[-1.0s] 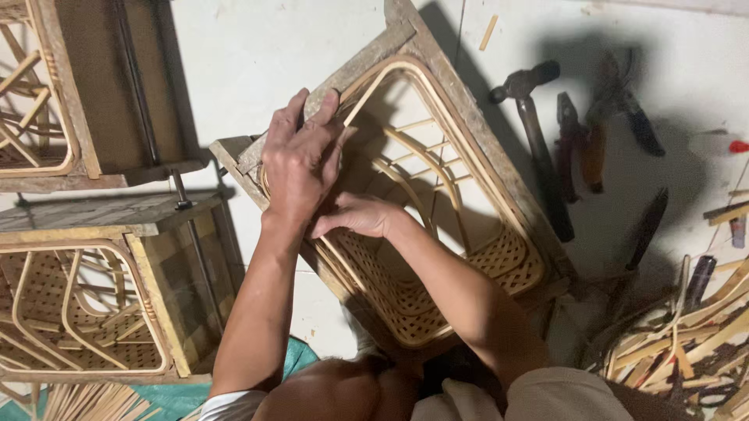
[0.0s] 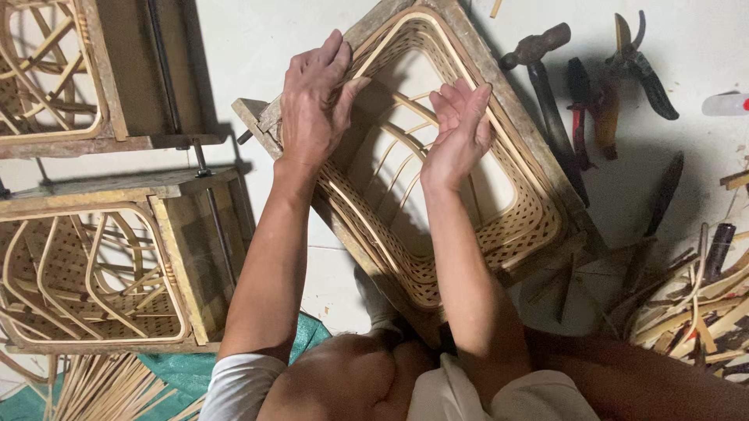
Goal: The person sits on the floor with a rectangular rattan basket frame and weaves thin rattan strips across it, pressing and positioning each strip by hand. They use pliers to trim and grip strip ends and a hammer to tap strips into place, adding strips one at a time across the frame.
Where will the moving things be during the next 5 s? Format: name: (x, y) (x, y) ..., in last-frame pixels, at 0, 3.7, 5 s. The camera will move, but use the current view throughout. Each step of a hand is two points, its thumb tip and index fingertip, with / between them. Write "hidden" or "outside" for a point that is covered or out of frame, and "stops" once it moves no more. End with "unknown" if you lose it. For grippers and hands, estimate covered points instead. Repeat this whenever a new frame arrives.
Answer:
left hand: (365, 81)/(349, 44) (338, 75)/(342, 57) (336, 105)/(293, 48)

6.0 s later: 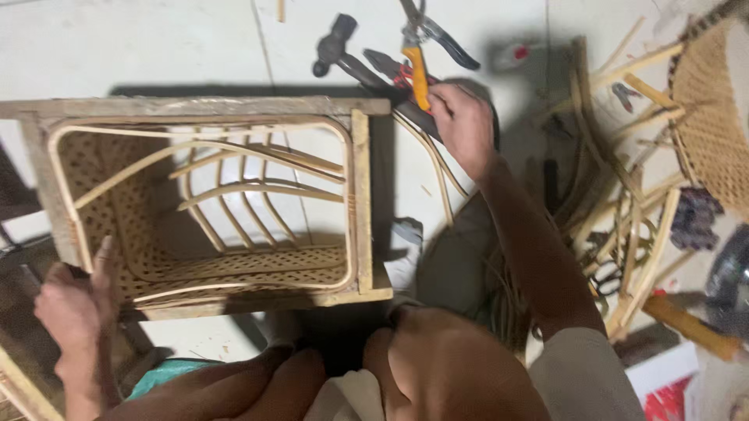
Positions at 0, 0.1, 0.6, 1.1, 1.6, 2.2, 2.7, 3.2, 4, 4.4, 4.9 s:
rattan basket in wooden frame: (211, 208) (208, 212) (249, 195) (267, 171) (267, 165) (242, 165) (241, 169) (204, 187) (204, 198) (174, 214) (181, 214)
ball-peen hammer: (380, 85) (384, 89) (404, 54) (283, 191) (200, 277) (92, 214) (66, 145) (399, 189) (339, 157) (413, 231) (360, 235)
left hand: (105, 257)/(85, 281) (107, 254)/(87, 280) (132, 252)/(115, 283) (143, 240)/(113, 254) (149, 247)/(116, 250) (129, 198)/(66, 201) (130, 200)/(108, 217) (130, 241)/(62, 228) (277, 265)/(276, 252) (268, 291)/(257, 241) (223, 139)/(178, 73)
right hand: (430, 102)/(431, 94) (400, 82)/(400, 74) (374, 47)/(382, 44) (245, 166)/(239, 167) (164, 207)/(153, 240) (84, 212)/(100, 200) (54, 113)/(76, 109) (421, 143)/(423, 129) (365, 104)/(361, 100) (409, 213)/(413, 198) (396, 138)/(399, 120)

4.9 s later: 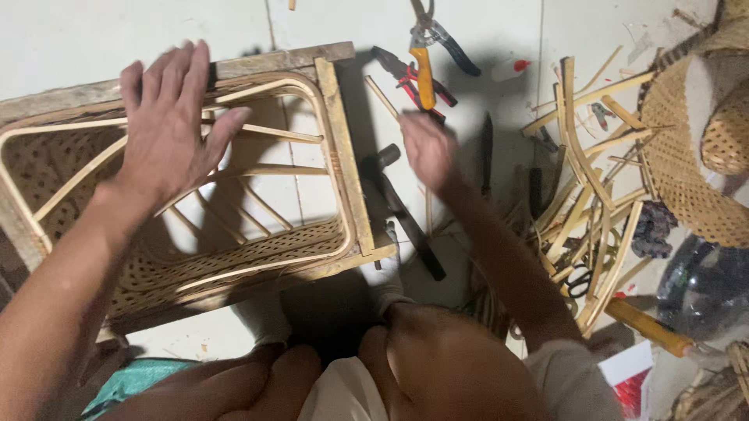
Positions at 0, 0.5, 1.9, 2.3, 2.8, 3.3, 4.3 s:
rattan basket in wooden frame: (187, 193) (218, 179) (203, 187) (193, 184) (191, 182) (208, 178) (197, 180)
red-handled pliers: (408, 80) (416, 78) (311, 159) (305, 157) (411, 170) (428, 212) (345, 213)
left hand: (245, 116)/(202, 44) (308, 91)/(292, 35) (319, 78)/(307, 24) (323, 92)/(277, 63) (230, 165)/(195, 110) (251, 259)/(269, 239) (353, 250)/(352, 245)
right hand: (404, 132)/(408, 115) (416, 95)/(434, 76) (335, 175)/(329, 174) (321, 172)/(300, 170) (427, 205)/(408, 187) (453, 240)/(449, 205) (403, 206)/(400, 185)

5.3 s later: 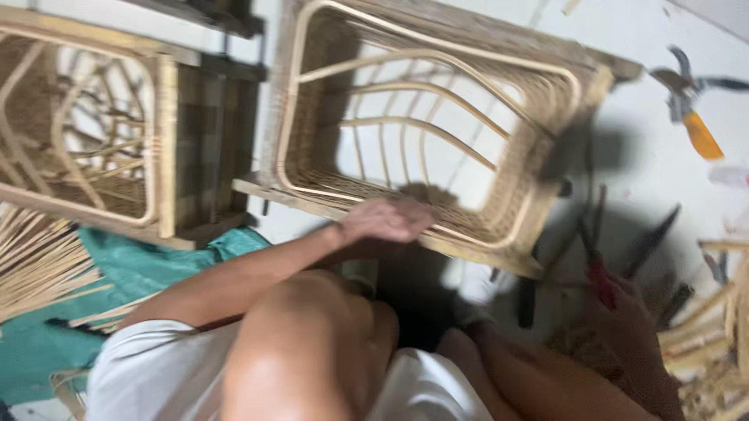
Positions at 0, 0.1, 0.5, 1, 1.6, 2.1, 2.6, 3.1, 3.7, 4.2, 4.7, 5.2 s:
rattan basket in wooden frame: (421, 126) (425, 122) (412, 125) (355, 127) (350, 113) (385, 132) (392, 133) (412, 125) (422, 120) (422, 120) (351, 139) (370, 136)
red-handled pliers: (599, 275) (609, 266) (592, 255) (567, 240) stops
bent rattan strip: hidden hidden hidden hidden (743, 281) (466, 90) (388, 106) (402, 95) (419, 112) (417, 117) (411, 136) (411, 136)
left hand: (417, 210)/(420, 211) (427, 217)/(448, 196) (288, 128)/(257, 114) (261, 156)/(251, 155) (252, 153)/(246, 142) (279, 141)/(266, 118) (279, 140)/(260, 121) (284, 134)/(256, 113) (291, 147)/(283, 98) (289, 140)/(259, 97) (263, 175)/(252, 164) unknown
right hand: (591, 291)/(596, 274) (597, 283)/(604, 270) (570, 264)/(579, 252) (634, 295)/(638, 289) (707, 256)/(709, 251) (401, 61)/(384, 35) (315, 107)/(291, 85) (330, 109)/(305, 94) (333, 122)/(317, 118) (336, 123)/(329, 110) (631, 219)/(649, 209) outside

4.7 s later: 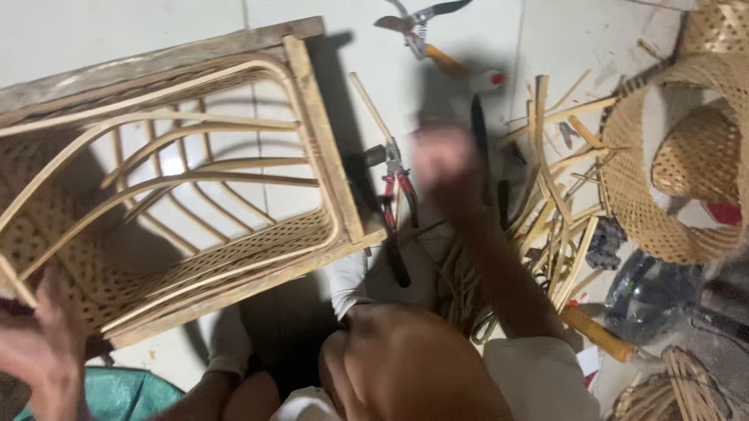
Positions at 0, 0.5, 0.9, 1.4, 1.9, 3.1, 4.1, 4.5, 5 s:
rattan basket in wooden frame: (158, 193) (169, 183) (180, 173) (203, 164) (211, 148) (207, 162) (175, 181) (182, 182) (171, 183)
red-handled pliers: (396, 181) (396, 181) (396, 181) (396, 181) hidden hidden (405, 175) (462, 163) (469, 143)
bent rattan strip: (543, 152) (538, 121) (602, 28) (78, 189) (146, 169) (210, 199) (196, 182) stops
right hand: (416, 145)/(423, 131) (533, 104)/(539, 100) (587, 29)/(585, 19) (8, 229)/outside (63, 225)/(19, 224) (118, 239)/(89, 232) (397, 180)/(415, 169) (460, 172)/(473, 156) (407, 337)/(400, 308)

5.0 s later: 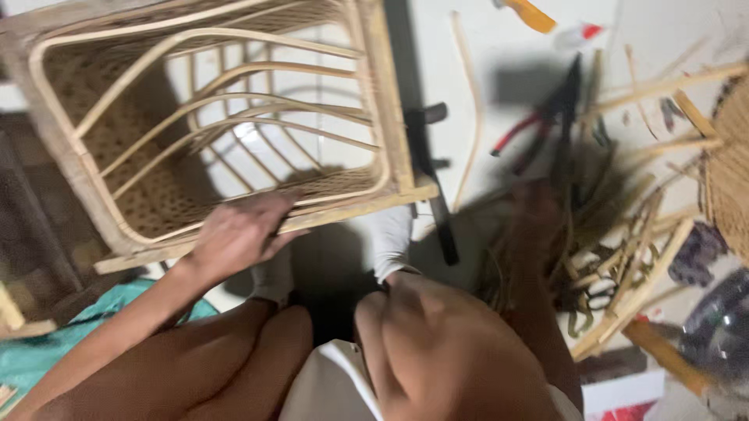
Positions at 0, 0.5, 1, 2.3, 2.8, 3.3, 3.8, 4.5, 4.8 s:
rattan basket in wooden frame: (217, 123) (241, 113) (254, 111) (249, 116) (238, 121) (237, 122) (220, 110) (233, 118) (229, 120)
short bent rattan strip: (544, 210) (394, 122) (386, 152) (406, 90) (378, 107) (380, 92) (375, 88) (373, 97) (368, 100)
left hand: (295, 232)/(290, 197) (309, 234)/(310, 185) (297, 213)/(310, 201) (283, 222)/(305, 194) (294, 228)/(299, 202) (299, 234)/(305, 203) outside (312, 4)/outside (310, 11)/outside
right hand: (429, 315)/(427, 284) (390, 47)/(381, 26) (331, 123)/(322, 122) outside outside (361, 14)/outside (338, 18)/outside (335, 31)/outside (325, 36)/(326, 4)

